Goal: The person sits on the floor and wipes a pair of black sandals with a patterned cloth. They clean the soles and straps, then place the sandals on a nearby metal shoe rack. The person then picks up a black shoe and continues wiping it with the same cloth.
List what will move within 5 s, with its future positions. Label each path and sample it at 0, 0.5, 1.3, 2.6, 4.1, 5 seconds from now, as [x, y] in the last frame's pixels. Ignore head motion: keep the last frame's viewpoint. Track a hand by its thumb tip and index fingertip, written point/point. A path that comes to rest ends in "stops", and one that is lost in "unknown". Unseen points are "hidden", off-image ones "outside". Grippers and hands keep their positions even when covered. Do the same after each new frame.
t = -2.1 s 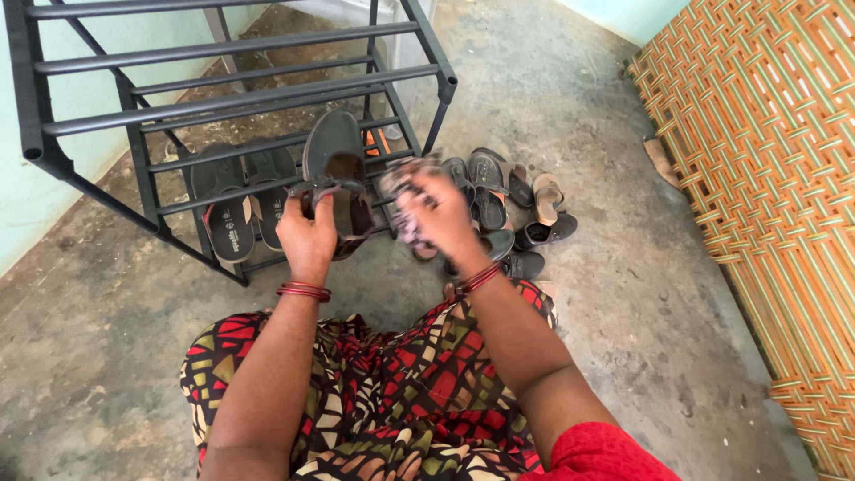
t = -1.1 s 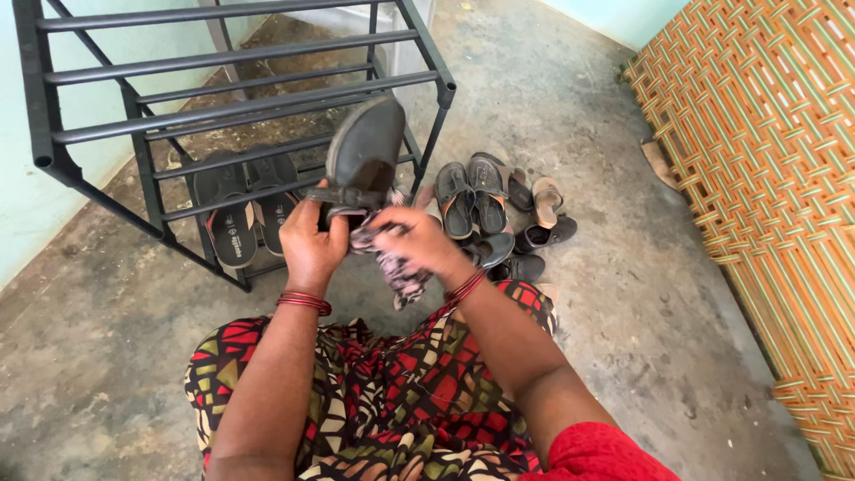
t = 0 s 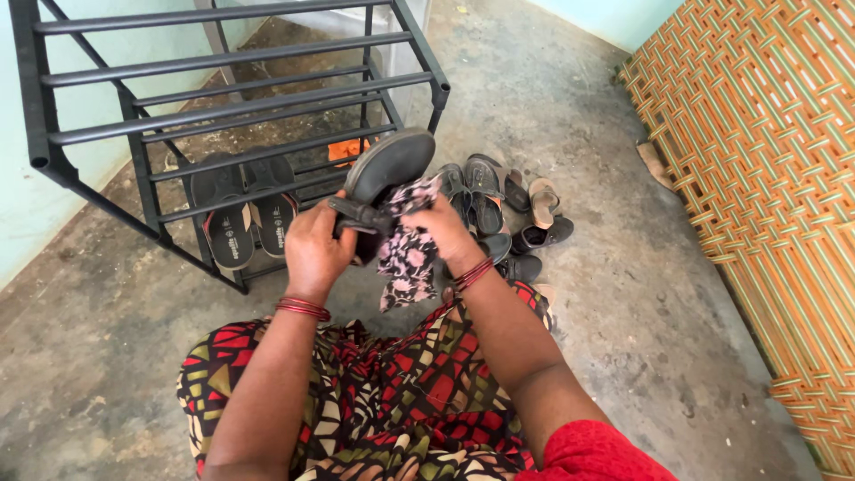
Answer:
black strap shoe: [381, 187] [368, 182] [379, 185] [341, 165] [355, 178] [299, 192]
pink and black patterned cloth: [409, 247] [443, 194] [398, 254] [374, 224] [394, 220] [392, 266]
left hand: [348, 219]/[341, 194] [341, 213]/[333, 189] [345, 217]/[338, 193] [322, 212]/[307, 184] [334, 214]/[331, 190] [274, 214]/[288, 206]
right hand: [406, 219]/[398, 199] [445, 192]/[449, 169] [409, 211]/[405, 194] [365, 259]/[363, 241] [399, 245]/[393, 217] [380, 243]/[380, 230]

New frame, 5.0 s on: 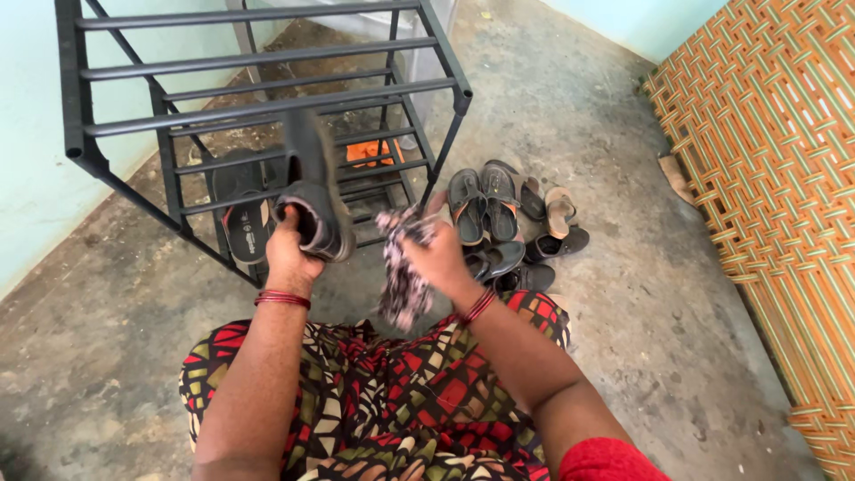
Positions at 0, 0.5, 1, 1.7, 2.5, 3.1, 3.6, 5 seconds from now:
black strap shoe: [314, 187] [368, 203] [315, 183] [330, 190] [353, 183] [360, 181] [371, 179] [362, 181]
pink and black patterned cloth: [403, 265] [403, 191] [360, 263] [386, 265] [410, 227] [369, 236] [374, 274] [380, 219]
left hand: [289, 207]/[302, 200] [346, 212]/[355, 209] [307, 206]/[324, 199] [321, 210]/[324, 198] [346, 234]/[330, 191] [318, 201]/[347, 195] [345, 211]/[354, 193] [334, 205]/[353, 202]
right hand: [392, 241]/[393, 228] [386, 199]/[398, 174] [356, 278]/[357, 257] [383, 237]/[382, 210] [403, 214]/[410, 200] [365, 260]/[359, 246] [360, 269]/[360, 226] [359, 267]/[363, 218]

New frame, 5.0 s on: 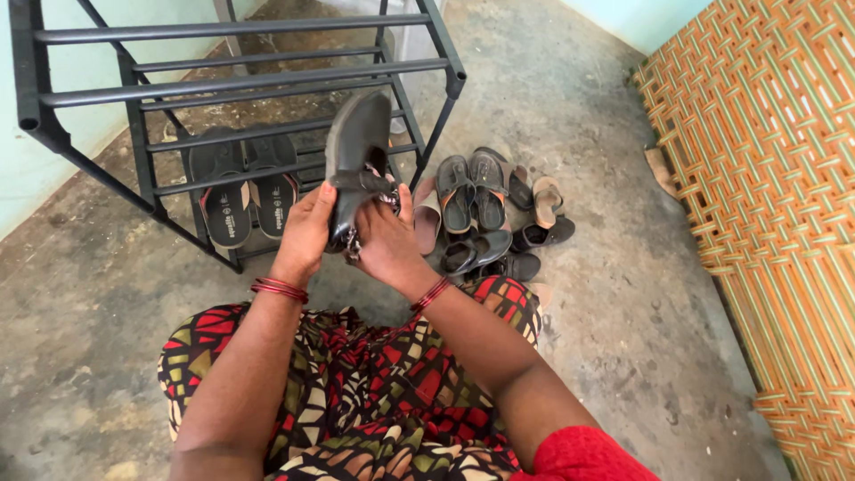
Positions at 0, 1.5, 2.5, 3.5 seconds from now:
black strap shoe: [357, 163] [383, 189] [378, 183] [385, 185]
pink and black patterned cloth: [374, 203] [393, 215] [413, 246] [409, 251]
left hand: [327, 186]/[346, 184] [358, 203]/[368, 202] [333, 192]/[360, 198] [352, 201]/[361, 194]
right hand: [351, 251]/[357, 201] [405, 220]/[399, 187] [415, 215]/[402, 187] [416, 221]/[415, 201]

